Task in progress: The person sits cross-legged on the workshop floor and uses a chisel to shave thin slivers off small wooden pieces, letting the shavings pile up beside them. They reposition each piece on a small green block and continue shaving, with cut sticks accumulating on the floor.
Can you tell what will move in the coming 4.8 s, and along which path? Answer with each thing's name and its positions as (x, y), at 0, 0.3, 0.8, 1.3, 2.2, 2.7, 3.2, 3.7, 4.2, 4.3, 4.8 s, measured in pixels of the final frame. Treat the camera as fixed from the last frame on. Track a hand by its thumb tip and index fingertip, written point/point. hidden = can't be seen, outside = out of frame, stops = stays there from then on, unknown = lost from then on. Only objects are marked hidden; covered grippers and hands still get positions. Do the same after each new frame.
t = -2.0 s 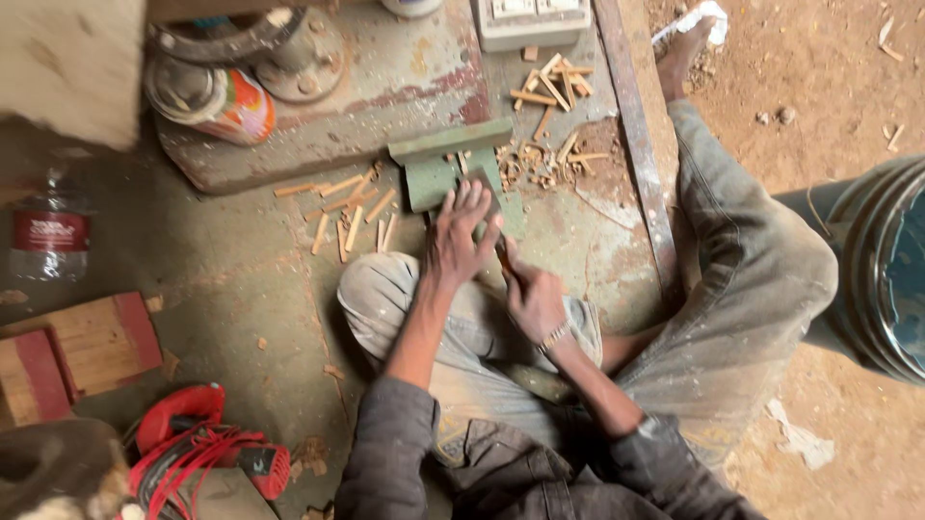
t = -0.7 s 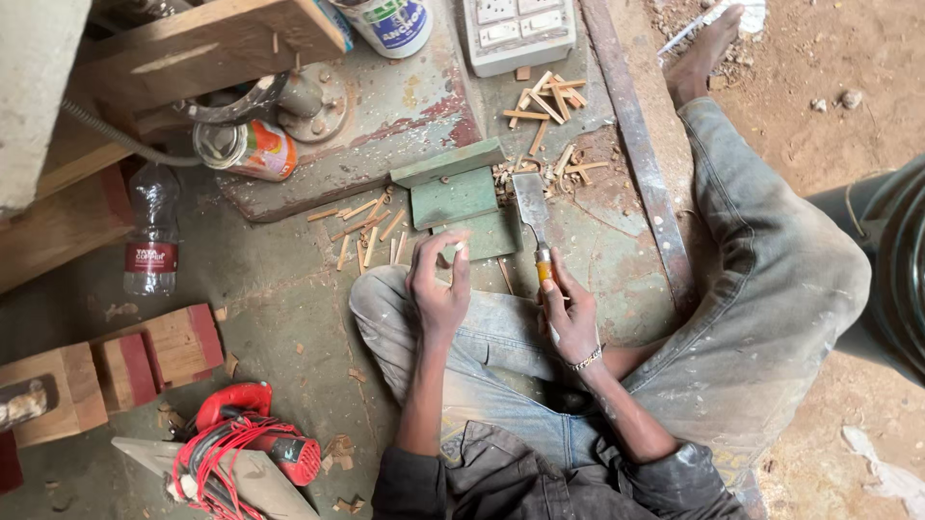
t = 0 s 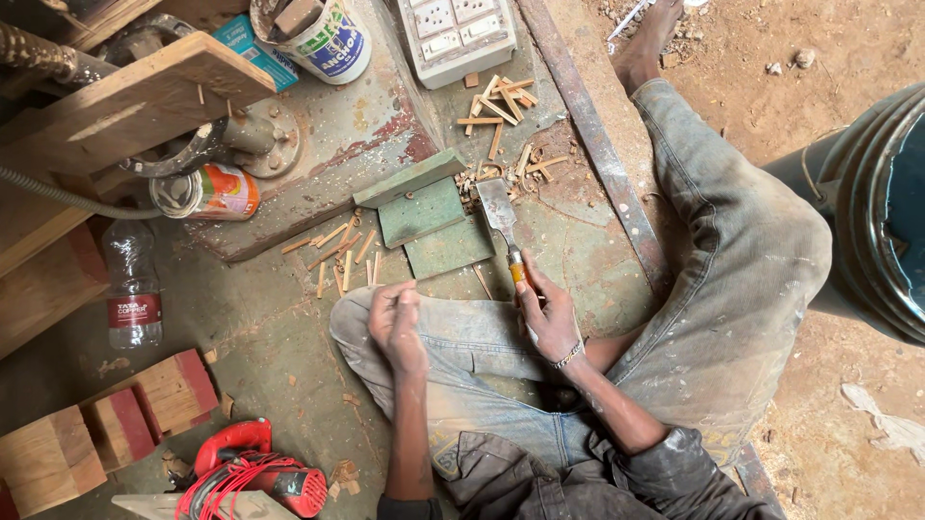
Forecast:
wide chisel with yellow handle: (512, 246) (513, 243) (511, 244) (504, 253) (505, 244) (520, 233) (531, 232) (533, 237) (542, 231) (551, 226) (479, 261)
small pale wooden stick: (409, 290) (408, 278) (376, 266) stops
small pale wooden stick: (523, 160) (523, 160) (523, 160) (523, 160) (501, 147) (416, 190) (438, 190) stops
left hand: (408, 291)/(410, 284) (409, 281)/(410, 283) (369, 285)/(366, 260) (486, 193)/(486, 167) (501, 159)/(492, 154) (422, 190)/(414, 189) (446, 177)/(435, 180) (458, 216)/(444, 191) (488, 232)/(488, 212) (490, 243)/(486, 221) (457, 259)/(456, 220)
right hand: (519, 285)/(524, 249) (520, 282)/(526, 247) (519, 287)/(525, 253) (514, 288)/(519, 252) (515, 282)/(517, 251) (526, 271)/(533, 236) (536, 270)/(544, 233) (539, 275)/(547, 239) (550, 273)/(558, 238) (555, 270)/(562, 236) (498, 298)/(494, 261)

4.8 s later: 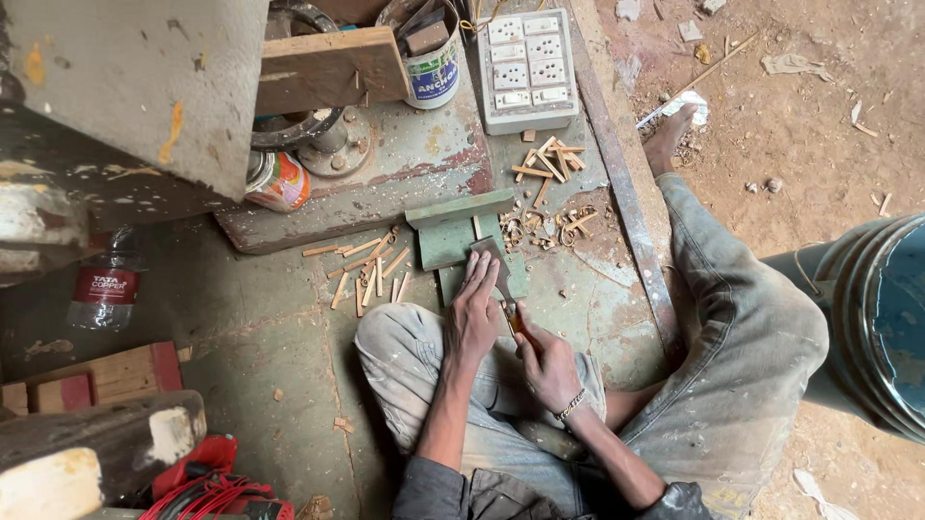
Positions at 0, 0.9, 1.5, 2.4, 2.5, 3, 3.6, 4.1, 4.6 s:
wide chisel with yellow handle: (507, 300) (504, 301) (484, 286) (529, 295) (522, 300) (507, 305) (499, 285) (522, 297) (559, 296)
left hand: (484, 295)/(492, 257) (481, 289)/(496, 257) (474, 257)/(489, 228) (468, 228)/(466, 236) (466, 226)/(464, 231) (514, 290)/(507, 263) (510, 257)/(507, 234) (469, 274)/(469, 251) (494, 221)/(484, 206)
right hand: (521, 339)/(521, 303) (512, 337)/(515, 305) (483, 295)/(484, 270) (539, 329)/(542, 296) (535, 333)/(536, 298) (523, 334)/(519, 326) (501, 301)/(500, 288) (532, 328)/(532, 295) (567, 336)/(570, 302)

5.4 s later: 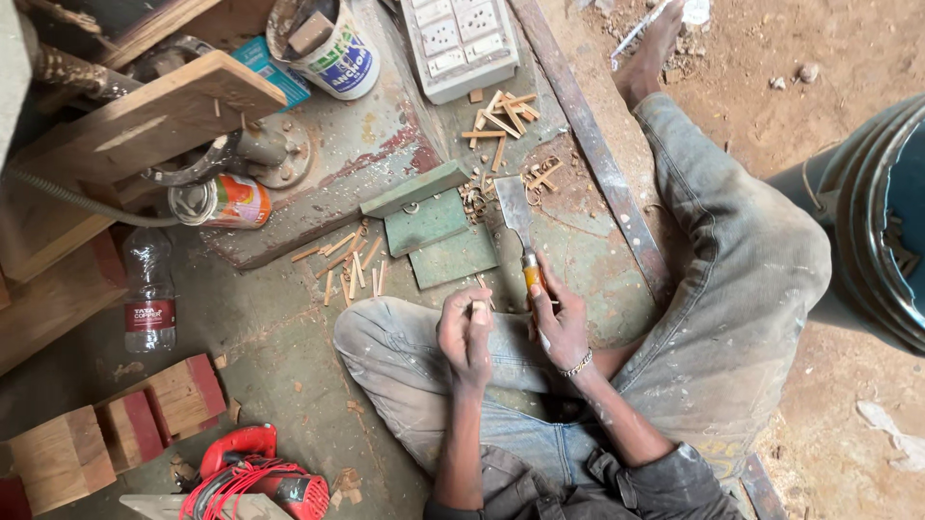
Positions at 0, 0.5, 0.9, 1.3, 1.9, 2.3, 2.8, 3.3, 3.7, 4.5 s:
wide chisel with yellow handle: (526, 247) (533, 246) (533, 248) (534, 248) (535, 248) (541, 248) (549, 247) (550, 247) (548, 246) (537, 251)
small pale wooden stick: (478, 305) (482, 323) (476, 317) (481, 323) (375, 289) (371, 275) (366, 258) stops
small brown wooden stick: (483, 134) (483, 134) (483, 134) (483, 134) (483, 134) (483, 134) (476, 134) (481, 170) (466, 188) (441, 219)
left hand: (479, 311)/(482, 294) (482, 322)/(487, 311) (478, 323)/(486, 313) (481, 327)/(496, 321) (385, 306)/(392, 291) (381, 244)/(363, 224) (489, 147)/(493, 146) (478, 178)/(470, 163) (408, 220)/(398, 223) (442, 193)/(432, 201)
right hand: (534, 289)/(540, 252) (539, 289)/(547, 251) (539, 290)/(548, 252) (540, 290)/(548, 251) (541, 291)/(549, 253) (544, 287)/(552, 254) (548, 285)/(559, 253) (550, 284)/(561, 255) (548, 282)/(560, 251) (546, 290)/(550, 258)

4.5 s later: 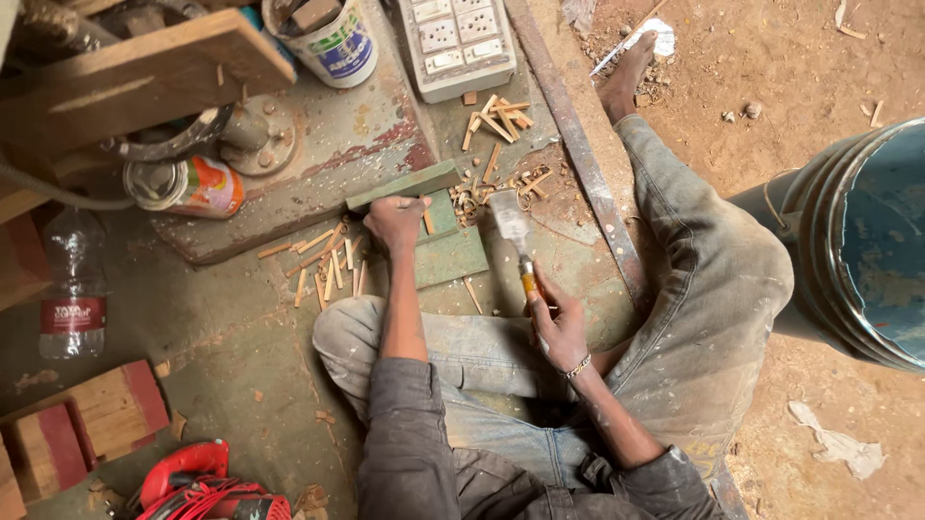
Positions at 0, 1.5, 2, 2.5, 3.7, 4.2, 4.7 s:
wide chisel with yellow handle: (523, 257) (472, 291) (458, 274) (450, 259) (467, 291) (452, 263) (460, 284)
left hand: (427, 194)/(416, 201) (463, 270)/(448, 246) (457, 251)/(437, 225) (450, 221)/(440, 194) (449, 267)/(443, 245) (446, 211)/(438, 194) (432, 259)/(429, 234)
right hand: (532, 295)/(535, 264) (485, 333)/(479, 296) (467, 308)/(465, 300) (445, 265)/(442, 243) (478, 326)/(480, 301) (459, 279)/(458, 253) (474, 322)/(473, 288)

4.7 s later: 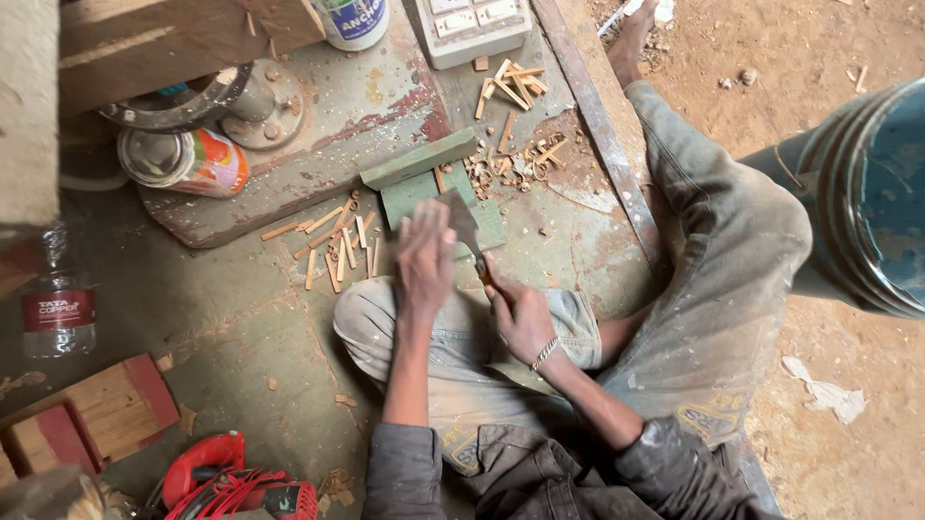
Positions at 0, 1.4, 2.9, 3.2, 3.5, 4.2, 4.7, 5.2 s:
wide chisel with yellow handle: (477, 254) (536, 233) (489, 260) (489, 260) (491, 259) (461, 231) (548, 238) (536, 231)
small brown wooden stick: (439, 181) (439, 181) (439, 181) (439, 181) (439, 181) (441, 185) (441, 187) (453, 198)
left hand: (447, 230)/(441, 205) (425, 206)/(422, 190) (478, 244)/(465, 224) (487, 247)/(469, 224) (495, 246)/(468, 220) (469, 195)/(450, 178) (435, 190)/(425, 186) (440, 208)/(433, 200)
right hand: (493, 291)/(490, 258) (543, 268)/(545, 234) (507, 299)/(504, 260) (506, 299)/(500, 266) (508, 298)/(504, 284) (464, 247)/(461, 232) (557, 271)/(556, 239) (548, 272)/(548, 235)

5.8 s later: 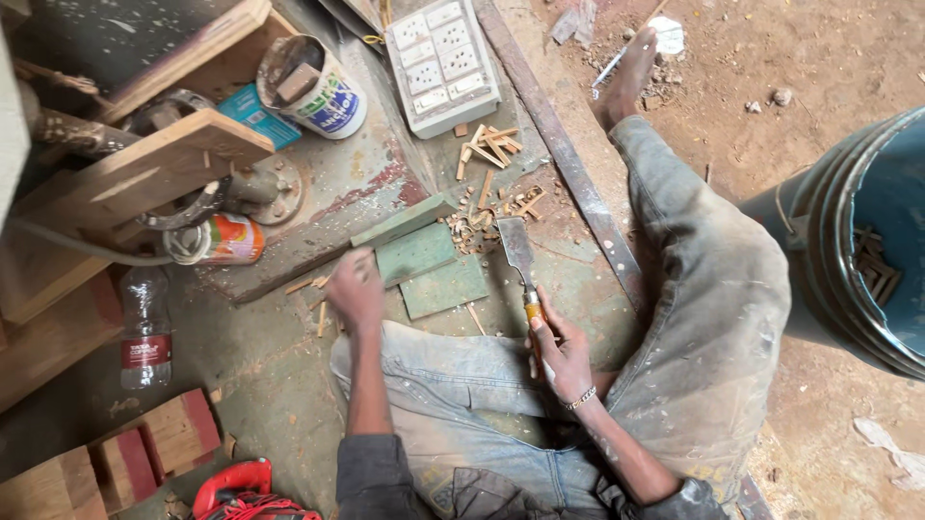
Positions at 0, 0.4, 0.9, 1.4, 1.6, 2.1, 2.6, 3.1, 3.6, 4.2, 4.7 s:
wide chisel with yellow handle: (528, 285) (538, 286) (542, 287) (547, 283) (528, 293) (474, 302) (475, 299) (465, 280) (510, 285) (485, 304) (477, 305)
small brown wooden stick: hidden (462, 157) (429, 229) (437, 240) (436, 238) (419, 239) (419, 239) (419, 239) (431, 238) stops
left hand: (370, 256)/(364, 245) (461, 170)/(454, 145) (433, 238)/(421, 208) (439, 234)/(436, 230) (440, 229)/(438, 227) (468, 292)/(459, 270) (476, 293)/(465, 268) (469, 255)/(459, 236) (440, 230)/(433, 229) (428, 236)/(431, 232) (474, 289)/(465, 265)
right hand: (534, 323)/(540, 288) (541, 323)/(548, 291) (547, 322)/(554, 288) (552, 320)/(560, 283) (540, 326)/(539, 292) (489, 332)/(484, 296) (489, 338)/(483, 303) (471, 304)/(467, 283) (520, 315)/(519, 284) (500, 335)/(496, 303) (491, 337)/(486, 312)

